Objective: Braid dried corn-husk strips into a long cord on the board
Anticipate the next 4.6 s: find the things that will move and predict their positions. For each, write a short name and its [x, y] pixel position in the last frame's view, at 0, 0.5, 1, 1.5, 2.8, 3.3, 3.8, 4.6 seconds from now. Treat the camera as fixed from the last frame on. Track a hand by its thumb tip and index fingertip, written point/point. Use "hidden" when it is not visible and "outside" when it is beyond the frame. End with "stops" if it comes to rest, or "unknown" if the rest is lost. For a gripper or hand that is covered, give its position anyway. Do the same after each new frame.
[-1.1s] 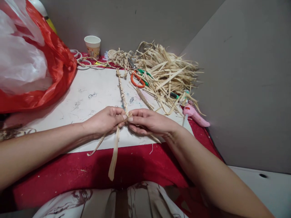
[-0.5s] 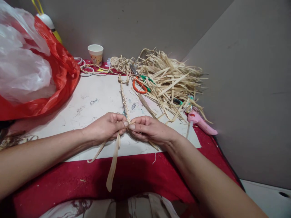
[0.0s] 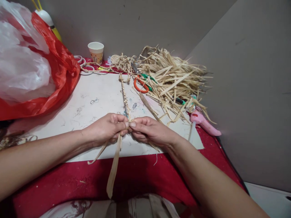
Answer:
left hand: [135, 124]/[126, 130] [129, 130]/[127, 138] [123, 145]/[124, 139] [134, 158]/[126, 165] [132, 126]/[129, 135] [130, 126]/[125, 135] [128, 129]/[123, 136] [131, 131]/[131, 143]
right hand: [130, 124]/[137, 133] [129, 126]/[135, 136] [129, 126]/[134, 136] [127, 126]/[128, 134] [131, 128]/[132, 136] [134, 129]/[144, 141] [135, 134]/[142, 144] [130, 136]/[130, 145]

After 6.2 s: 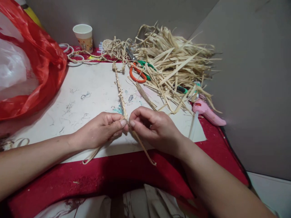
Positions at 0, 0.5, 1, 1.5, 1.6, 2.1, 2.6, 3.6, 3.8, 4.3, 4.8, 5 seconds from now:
left hand: [130, 121]/[125, 133] [129, 123]/[128, 133] [129, 121]/[124, 132] [127, 126]/[125, 138] [125, 127]/[123, 138] [122, 130]/[115, 137] [123, 138]/[126, 134] [118, 112]/[119, 111] [129, 127]/[124, 133] [122, 123]/[119, 134] [125, 124]/[120, 134] [122, 124]/[119, 134]
right hand: [129, 125]/[131, 125] [130, 120]/[132, 123] [126, 122]/[129, 128] [126, 125]/[133, 135] [128, 126]/[136, 135] [126, 126]/[132, 136] [125, 120]/[138, 134] [125, 123]/[125, 131] [123, 125]/[131, 134] [124, 124]/[124, 133] [124, 126]/[127, 136] [125, 126]/[129, 135]

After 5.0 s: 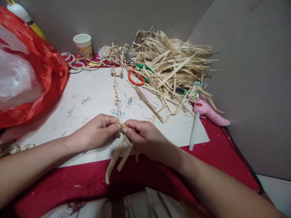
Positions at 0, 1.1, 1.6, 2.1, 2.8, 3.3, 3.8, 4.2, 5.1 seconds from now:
left hand: [121, 128]/[118, 137] [126, 127]/[123, 141] [127, 124]/[123, 135] [127, 127]/[120, 137] [119, 130]/[118, 138] [120, 146]/[121, 144] unknown
right hand: [124, 129]/[128, 138] [123, 140]/[131, 150] [133, 194]/[143, 200] [120, 130]/[128, 139] [124, 130]/[128, 139] [122, 129]/[135, 142] [122, 129]/[129, 138] [121, 131]/[131, 138] [116, 137]/[117, 138]

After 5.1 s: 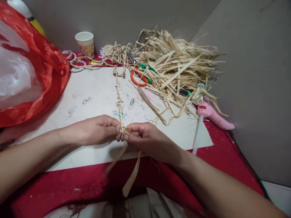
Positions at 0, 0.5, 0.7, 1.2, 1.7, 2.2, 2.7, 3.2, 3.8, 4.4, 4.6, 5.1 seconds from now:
braided corn-husk cord: [121, 109] [119, 109] [120, 110] [122, 111] [121, 109] [115, 116] [115, 114] [114, 108] [111, 105] [109, 103] [105, 101] [90, 92]
left hand: [124, 132]/[120, 143] [125, 133]/[120, 142] [124, 132]/[117, 144] [128, 136]/[126, 145] [131, 136]/[124, 143] [127, 137]/[118, 144] [125, 135]/[119, 143] [121, 135]/[118, 143] [115, 127]/[113, 133] [113, 124]/[109, 130] [112, 122]/[110, 128] [109, 110]/[108, 119]
right hand: [119, 140]/[119, 141] [127, 136]/[134, 146] [129, 140]/[139, 152] [124, 152]/[129, 158] [134, 116]/[137, 126] [142, 91]/[147, 101] [215, 17]/[204, 33] [118, 64]/[122, 69] [111, 68]/[114, 69] [112, 64]/[115, 65] [114, 59]/[115, 62] [120, 60]/[124, 57]

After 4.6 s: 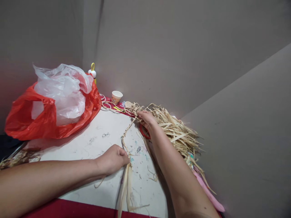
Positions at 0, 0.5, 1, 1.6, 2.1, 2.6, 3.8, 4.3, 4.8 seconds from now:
braided corn-husk cord: [123, 139] [118, 130] [130, 128] [127, 118] [121, 122] [122, 122] [128, 120] [132, 133] [133, 138]
left hand: [130, 162]/[127, 167] [130, 151]/[127, 158] [133, 143]/[129, 149] [129, 132]/[131, 134] [134, 136]/[133, 142] [131, 136]/[130, 141] [131, 136]/[129, 140] [127, 139]/[129, 141] [126, 145]/[128, 148]
right hand: [136, 112]/[136, 113] [144, 119]/[146, 117] [165, 113]/[168, 112] [159, 122]/[160, 119] [135, 141]/[135, 137] [142, 138]/[137, 135] [153, 136]/[143, 126] [188, 120]/[186, 118] [182, 121]/[177, 112]

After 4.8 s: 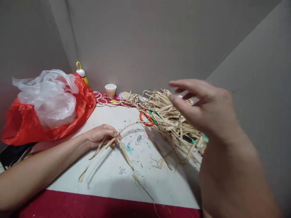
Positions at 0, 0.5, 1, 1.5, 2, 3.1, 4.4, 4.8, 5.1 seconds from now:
braided corn-husk cord: [124, 128] [125, 126] [124, 121] [124, 123] [124, 120] [125, 122] [118, 115] [118, 115] [116, 113]
left hand: [117, 137]/[120, 139] [119, 138]/[120, 139] [122, 134]/[120, 138] [122, 135]/[120, 140] [116, 130]/[119, 133] [120, 146]/[124, 142] [121, 127]/[118, 131] [120, 127]/[119, 128] [117, 123]/[120, 123]
right hand: [169, 100]/[163, 90] [120, 140]/[130, 144] [118, 137]/[125, 138] [119, 134]/[127, 141] [119, 131]/[122, 138] [122, 124]/[124, 127] [118, 132]/[117, 137] [117, 135]/[115, 135] [117, 134]/[113, 136]

